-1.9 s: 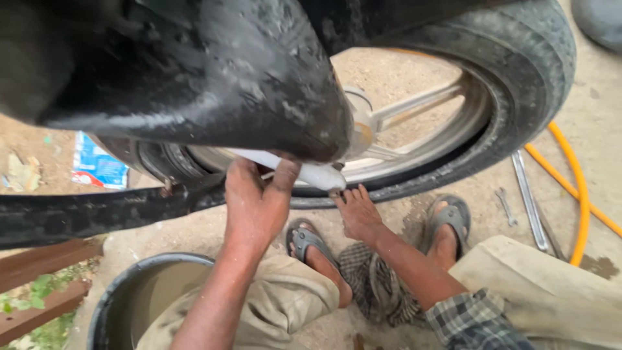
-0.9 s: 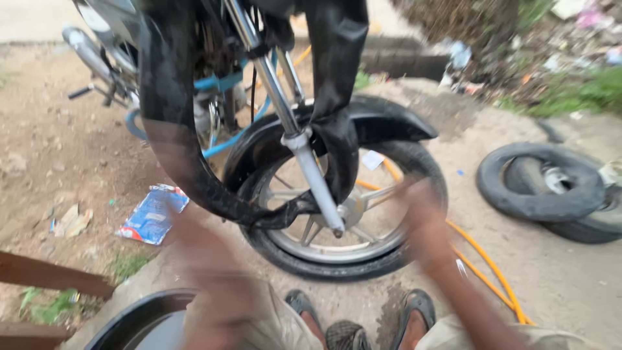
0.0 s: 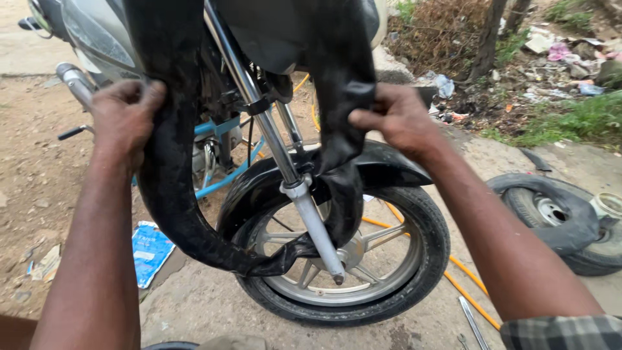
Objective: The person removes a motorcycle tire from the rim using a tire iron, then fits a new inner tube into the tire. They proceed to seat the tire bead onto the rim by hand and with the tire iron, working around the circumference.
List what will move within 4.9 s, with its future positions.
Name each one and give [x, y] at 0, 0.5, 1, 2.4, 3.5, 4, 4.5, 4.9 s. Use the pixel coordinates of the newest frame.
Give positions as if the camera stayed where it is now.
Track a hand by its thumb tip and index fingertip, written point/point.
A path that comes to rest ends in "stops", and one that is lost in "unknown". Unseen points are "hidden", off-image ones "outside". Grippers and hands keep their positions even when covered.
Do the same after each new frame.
black inner tube with blue stripe: [255, 165] [255, 205] [252, 237] [462, 297] [364, 248] [353, 255] [349, 267] [349, 274]
left hand: [155, 87]/[151, 86] [108, 115]/[105, 116] [147, 211]/[139, 203] [324, 279]/[317, 258] [252, 244]/[247, 244] [263, 254]/[230, 250] [296, 316]/[276, 303] [291, 309]/[296, 286]
right hand: [356, 120]/[352, 101] [476, 51]/[485, 62] [433, 184]/[436, 182] [545, 338]/[550, 301] [445, 270]/[443, 261] [418, 288]/[423, 273] [354, 339]/[356, 312] [341, 320]/[339, 302]

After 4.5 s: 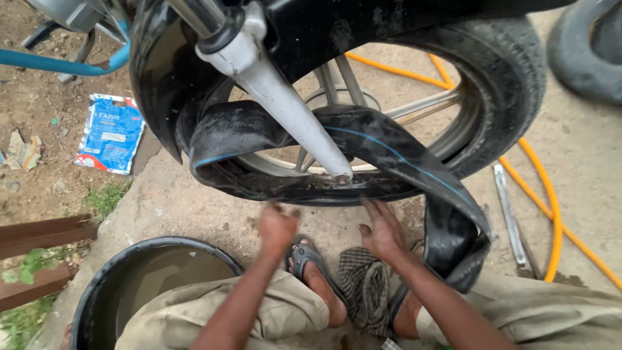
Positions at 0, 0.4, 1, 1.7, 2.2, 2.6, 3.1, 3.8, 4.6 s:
black inner tube with blue stripe: [360, 146] [359, 155] [361, 160] [364, 158] [370, 152] [365, 151] [366, 153] [368, 159] [390, 157]
motorcycle front wheel with tire: [355, 112] [355, 112] [349, 119] [355, 123] [349, 116] [347, 115] [347, 118] [349, 124] [356, 123]
left hand: [295, 207]/[272, 193] [291, 196]/[295, 170] [298, 194]/[301, 185] [305, 192]/[309, 180] [314, 212]/[313, 202] [309, 208]/[313, 187] [313, 211]/[309, 195] [314, 210]/[311, 202] [352, 205]/[350, 202]
right hand: [363, 224]/[366, 197] [349, 201]/[348, 182] [356, 201]/[347, 196] [357, 195]/[352, 183] [375, 195]/[350, 185] [366, 199]/[341, 195] [370, 203]/[347, 189] [374, 212]/[352, 194] [403, 198]/[405, 193]

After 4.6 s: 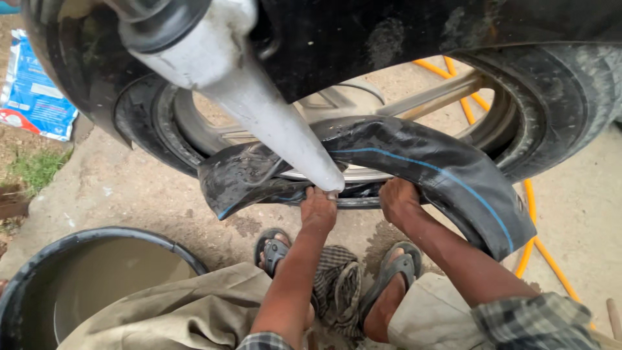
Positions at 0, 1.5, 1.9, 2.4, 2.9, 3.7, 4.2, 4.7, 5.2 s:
black inner tube with blue stripe: [379, 151] [362, 153] [363, 155] [361, 158] [345, 157] [364, 151] [379, 146] [376, 151] [379, 156]
motorcycle front wheel with tire: [350, 112] [349, 113] [351, 114] [350, 114] [338, 116] [359, 110] [374, 105] [372, 109] [376, 116]
left hand: [333, 196]/[330, 191] [216, 164]/[214, 143] [225, 159]/[226, 139] [240, 188]/[237, 174] [244, 197]/[243, 184] [320, 203]/[323, 183] [332, 208]/[333, 194] [334, 212]/[335, 190] [333, 206]/[337, 191]
right hand: [388, 197]/[389, 191] [275, 180]/[280, 169] [267, 180]/[276, 170] [271, 180]/[273, 164] [251, 178]/[254, 164] [369, 204]/[364, 188] [392, 197]/[392, 189] [395, 203]/[399, 202] [386, 200]/[387, 186]

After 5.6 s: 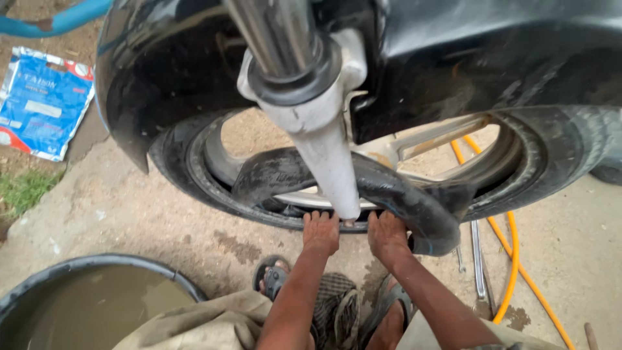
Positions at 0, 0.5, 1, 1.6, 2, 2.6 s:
black inner tube with blue stripe: [369, 183] [365, 187] [362, 187] [362, 190] [356, 194] [358, 198]
motorcycle front wheel with tire: [369, 151] [371, 154] [364, 153] [364, 156] [355, 155] [357, 165]
left hand: [330, 235]/[335, 214] [330, 233]/[335, 219] [335, 221]/[334, 218] [335, 227]/[335, 221] [337, 224]/[338, 211] [333, 213]/[338, 220]
right hand: [377, 230]/[378, 218] [374, 235]/[365, 215] [370, 236]/[366, 213] [370, 237]/[362, 216] [373, 234]/[362, 214] [374, 236]/[369, 227]

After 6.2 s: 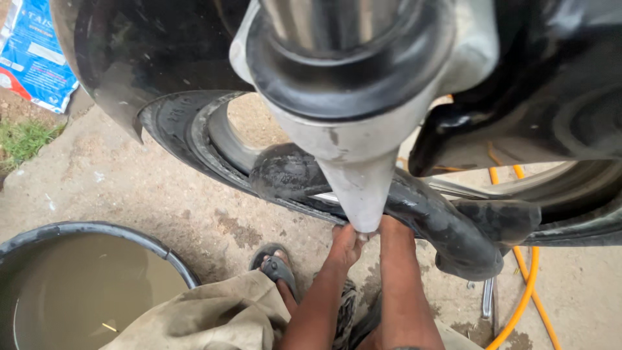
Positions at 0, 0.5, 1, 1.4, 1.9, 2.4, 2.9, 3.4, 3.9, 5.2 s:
black inner tube with blue stripe: [403, 199] [406, 202] [416, 210] [385, 202] [352, 211] [380, 215] [414, 205] [414, 205] [410, 192] [405, 196]
motorcycle front wheel with tire: [398, 170] [407, 167] [416, 179] [372, 144] [359, 149] [379, 149] [393, 148] [393, 148] [371, 133] [363, 141]
left hand: [366, 208]/[362, 208] [368, 207]/[366, 207] [358, 198]/[362, 199] [354, 210]/[363, 213] [324, 215]/[322, 212] [328, 215]/[324, 208] [362, 252]/[361, 238] [365, 223]/[369, 217] [367, 190]/[368, 180] [371, 183]/[375, 169]

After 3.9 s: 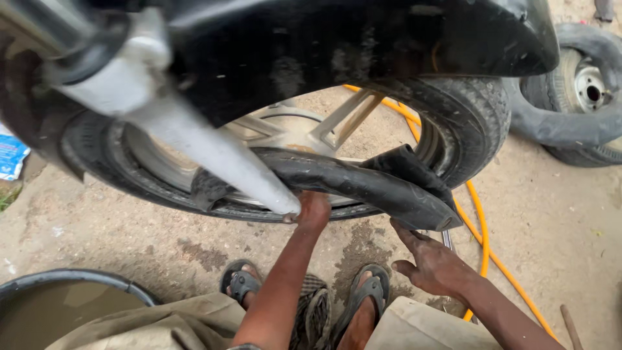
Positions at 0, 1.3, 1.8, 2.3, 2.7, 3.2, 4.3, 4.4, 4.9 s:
left hand: [321, 193]/[321, 184] [324, 186]/[325, 173] [323, 183]/[325, 171] [321, 181]/[322, 170] [321, 182]/[320, 172] [320, 182]/[320, 173] [322, 185]/[327, 173] [323, 184]/[327, 173] [317, 185]/[320, 178]
right hand: [398, 267]/[396, 218] [382, 255]/[373, 212] [383, 253]/[374, 213] [382, 253]/[371, 216] [383, 252]/[374, 217] [383, 252]/[374, 218] [381, 252]/[372, 222] [379, 250]/[374, 223] [392, 253]/[381, 222]

